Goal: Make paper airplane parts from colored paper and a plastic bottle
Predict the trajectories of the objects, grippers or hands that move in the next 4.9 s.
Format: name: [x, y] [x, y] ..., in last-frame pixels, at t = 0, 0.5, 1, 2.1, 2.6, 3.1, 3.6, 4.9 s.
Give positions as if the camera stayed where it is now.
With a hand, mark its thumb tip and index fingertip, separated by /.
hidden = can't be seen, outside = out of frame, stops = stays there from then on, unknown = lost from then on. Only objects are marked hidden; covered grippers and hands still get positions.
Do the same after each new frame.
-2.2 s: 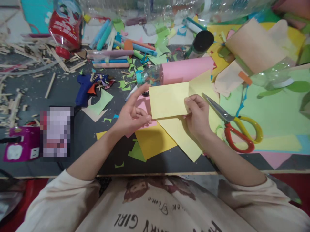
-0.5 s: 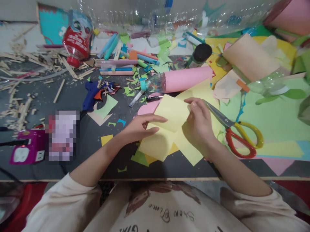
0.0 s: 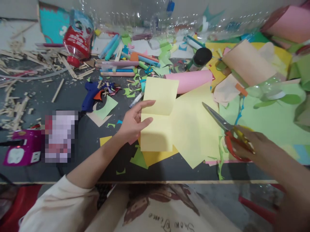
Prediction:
small pale yellow paper sheet: [158, 114] [156, 109] [158, 110] [161, 113] [162, 113] [164, 112] [165, 113] [164, 115]
scissors with red and yellow handles: [231, 131] [225, 130] [217, 129] [205, 127] [205, 127] [205, 126] [201, 128] [197, 128]
left hand: [155, 119]/[155, 104] [153, 117]/[155, 109] [153, 121]/[156, 109] [154, 124]/[156, 112] [155, 124]/[158, 111] [156, 125]/[160, 111] [159, 127]/[163, 113] [159, 128]/[164, 112]

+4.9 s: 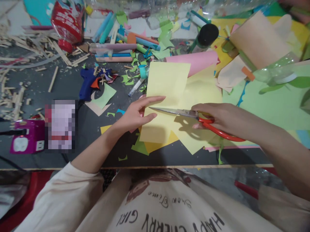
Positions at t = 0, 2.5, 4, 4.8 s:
small pale yellow paper sheet: [164, 102] [163, 121] [159, 113] [160, 116]
scissors with red and yellow handles: [197, 115] [220, 112] stops
left hand: [159, 115]/[163, 99] [154, 114]/[159, 117] [154, 108]/[162, 105] [161, 110]/[161, 106]
right hand: [190, 125]/[190, 117] [168, 130]/[163, 130] [168, 107]/[163, 104] [164, 110]/[162, 106]

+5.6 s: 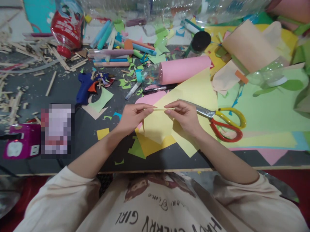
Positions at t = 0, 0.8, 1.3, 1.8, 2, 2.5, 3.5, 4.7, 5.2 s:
left hand: [156, 108]/[156, 109] [157, 114]/[158, 115] [156, 114]/[158, 115] [159, 115]/[156, 115] [158, 115]/[156, 116] [154, 109]/[153, 111] [156, 113]/[157, 111] [156, 111]/[158, 110] [157, 109]/[158, 110]
right hand: [163, 111]/[164, 110] [160, 116]/[160, 114] [160, 113]/[159, 115] [161, 115]/[157, 115] [162, 115]/[159, 116] [164, 111]/[162, 112] stops

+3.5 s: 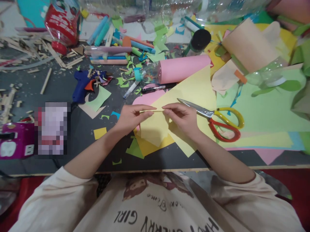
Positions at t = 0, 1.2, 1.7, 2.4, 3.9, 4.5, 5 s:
right hand: [162, 111]/[160, 111] [162, 111]/[162, 111] [161, 108]/[161, 112] [158, 113]/[157, 115] [158, 115]/[157, 114] [157, 115]/[158, 118] [156, 114]/[158, 118]

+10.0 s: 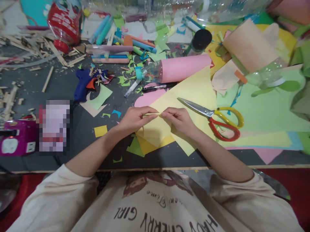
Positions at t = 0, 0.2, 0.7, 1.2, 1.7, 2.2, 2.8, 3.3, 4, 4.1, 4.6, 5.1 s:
left hand: [158, 115]/[158, 116] [158, 115]/[159, 116] [157, 114]/[159, 115] [156, 114]/[159, 115] [156, 113]/[158, 109] [155, 112]/[158, 112] [157, 112]/[158, 115] [156, 112]/[158, 114] [156, 111]/[158, 113] [156, 111]/[158, 113] [158, 114]/[159, 110] [158, 113]/[156, 118]
right hand: [159, 113]/[161, 122] [159, 113]/[162, 122] [158, 113]/[159, 120] [157, 114]/[159, 117] [159, 112]/[160, 119] [158, 113]/[159, 116] [161, 112]/[160, 118] [158, 113]/[160, 115] [158, 112]/[160, 114] [159, 111]/[160, 115] stops

